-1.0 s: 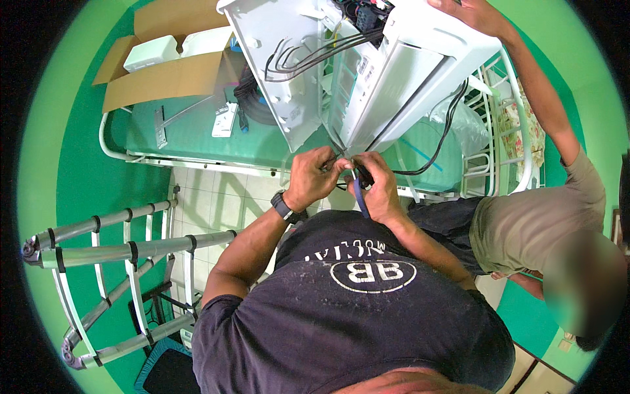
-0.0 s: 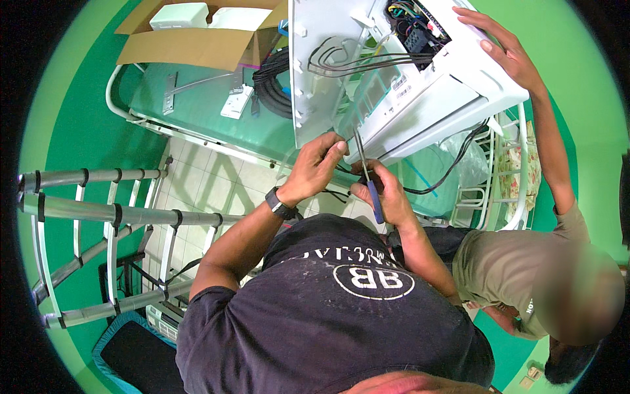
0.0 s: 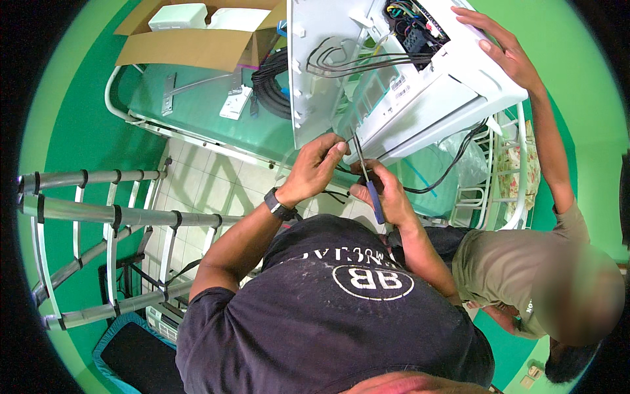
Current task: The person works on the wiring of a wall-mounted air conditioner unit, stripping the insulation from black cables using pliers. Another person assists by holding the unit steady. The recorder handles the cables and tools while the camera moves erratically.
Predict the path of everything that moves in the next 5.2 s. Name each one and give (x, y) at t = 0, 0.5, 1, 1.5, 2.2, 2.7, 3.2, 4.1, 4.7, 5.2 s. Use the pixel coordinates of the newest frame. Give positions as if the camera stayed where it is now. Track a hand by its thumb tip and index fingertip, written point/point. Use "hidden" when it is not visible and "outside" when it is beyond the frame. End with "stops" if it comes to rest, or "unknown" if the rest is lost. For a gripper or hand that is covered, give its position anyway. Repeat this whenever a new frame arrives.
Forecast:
blue-handled scissors: (368, 179) (374, 178) (376, 182) (405, 171) (361, 186) (395, 150) (396, 155) (365, 194) (364, 195) (364, 183)
black multi-wire cable: (425, 191) (420, 173) (424, 174) (436, 208) (419, 191) (433, 194) (441, 215) (422, 195) (407, 173) (435, 207)
left hand: (345, 145)/(342, 151) (352, 159)/(356, 151) (361, 167)/(357, 158) (369, 171)/(340, 175) (357, 137)/(343, 142) (365, 173)/(357, 158) (352, 177)/(357, 173) (350, 163)/(345, 162) (342, 169)/(346, 165) (348, 163)/(341, 166)
right hand: (352, 188)/(356, 168) (356, 190)/(364, 169) (362, 190)/(373, 176) (386, 169)/(392, 166) (343, 197)/(351, 179) (374, 157)/(383, 143) (376, 172)/(377, 152) (348, 203)/(366, 171) (347, 203)/(356, 191) (352, 193)/(362, 172)

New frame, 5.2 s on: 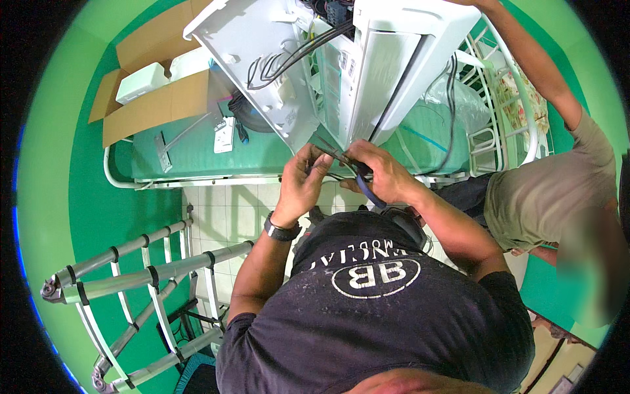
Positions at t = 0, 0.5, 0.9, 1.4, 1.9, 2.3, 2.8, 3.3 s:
blue-handled scissors: (354, 170) (358, 170) (388, 163) (355, 188) (368, 139) (358, 179) (343, 180) (341, 177)
black multi-wire cable: (433, 169) (408, 143) (434, 167) (415, 163) (425, 160) (415, 164) (417, 161) (419, 158)
left hand: (330, 158)/(325, 163) (351, 172)/(333, 169) (345, 154)/(325, 174) (321, 131)/(312, 147) (342, 153)/(343, 155) (327, 147)/(328, 143) (326, 150)/(325, 147) (324, 148)/(322, 146)
right hand: (346, 185)/(348, 160) (352, 179)/(353, 163) (372, 166)/(380, 158) (343, 201)/(343, 188) (352, 149)/(359, 138) (341, 195)/(351, 173) (328, 191)/(342, 165) (335, 185)/(341, 161)

